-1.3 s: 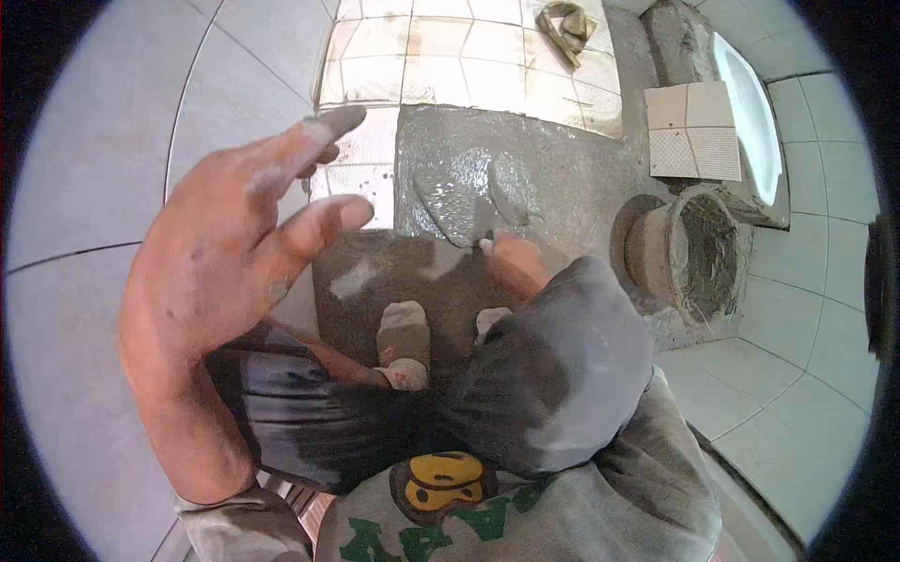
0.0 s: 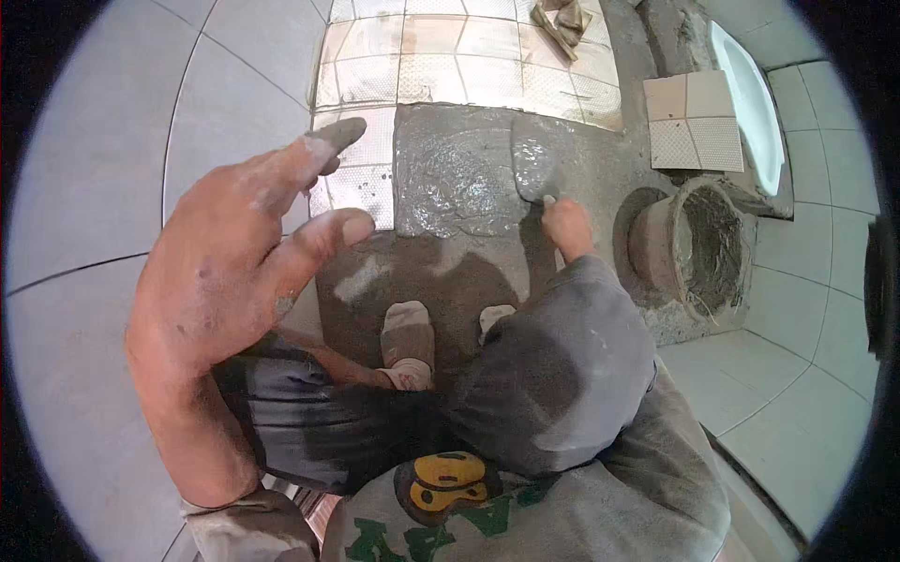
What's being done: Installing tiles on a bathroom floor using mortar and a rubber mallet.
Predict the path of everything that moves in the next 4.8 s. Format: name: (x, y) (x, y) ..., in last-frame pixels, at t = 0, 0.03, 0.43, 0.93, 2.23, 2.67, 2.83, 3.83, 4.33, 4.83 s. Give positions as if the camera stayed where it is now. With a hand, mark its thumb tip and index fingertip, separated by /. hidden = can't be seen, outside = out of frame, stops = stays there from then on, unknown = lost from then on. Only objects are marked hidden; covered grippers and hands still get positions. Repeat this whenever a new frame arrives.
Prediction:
mortar-covered trowel: (533, 169) (536, 168) (501, 207) (470, 225) (517, 213) (560, 216) (569, 232) (579, 236) stops
left hand: (348, 234)/(338, 132) (347, 234)/(337, 132) (312, 225)/(327, 144) (330, 230)/(323, 140) (326, 230)/(341, 136) (345, 245)/(336, 134) (346, 243)/(333, 135) (351, 237)/(350, 133) (344, 232)/(338, 142) (354, 203)/(346, 133)
right hand: (542, 199)/(553, 208) (546, 201)/(558, 209) (535, 251)/(548, 249) (511, 258)/(523, 249) (535, 255)/(546, 253) (538, 256)/(546, 249) (535, 254)/(540, 245) (498, 220)/(493, 214) (489, 211)/(491, 204) (500, 222)/(502, 211)

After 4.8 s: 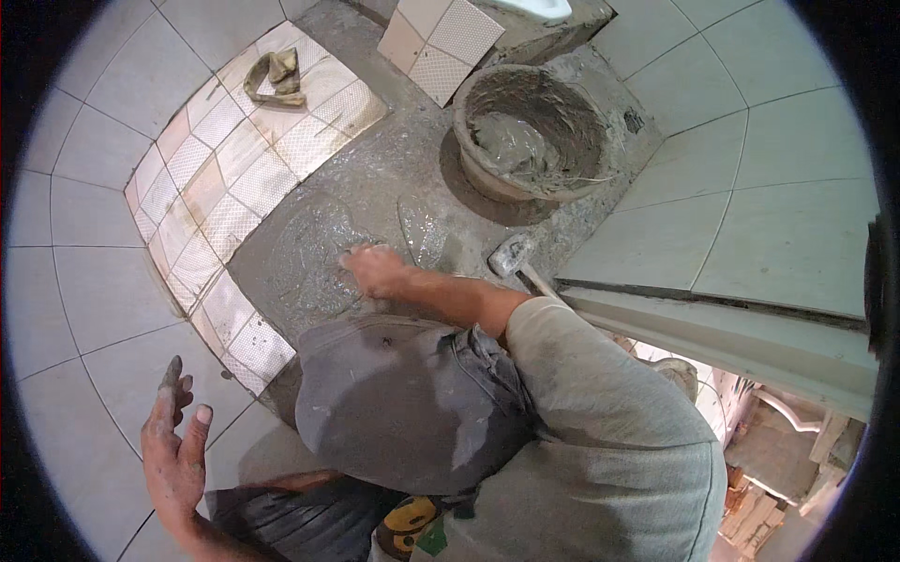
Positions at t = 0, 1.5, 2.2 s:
left hand: (202, 408)/(174, 369) (200, 329)/(190, 296) (202, 331)/(191, 305)
right hand: (359, 278)/(355, 267) (534, 269)/(545, 259) (485, 76)/(500, 78)

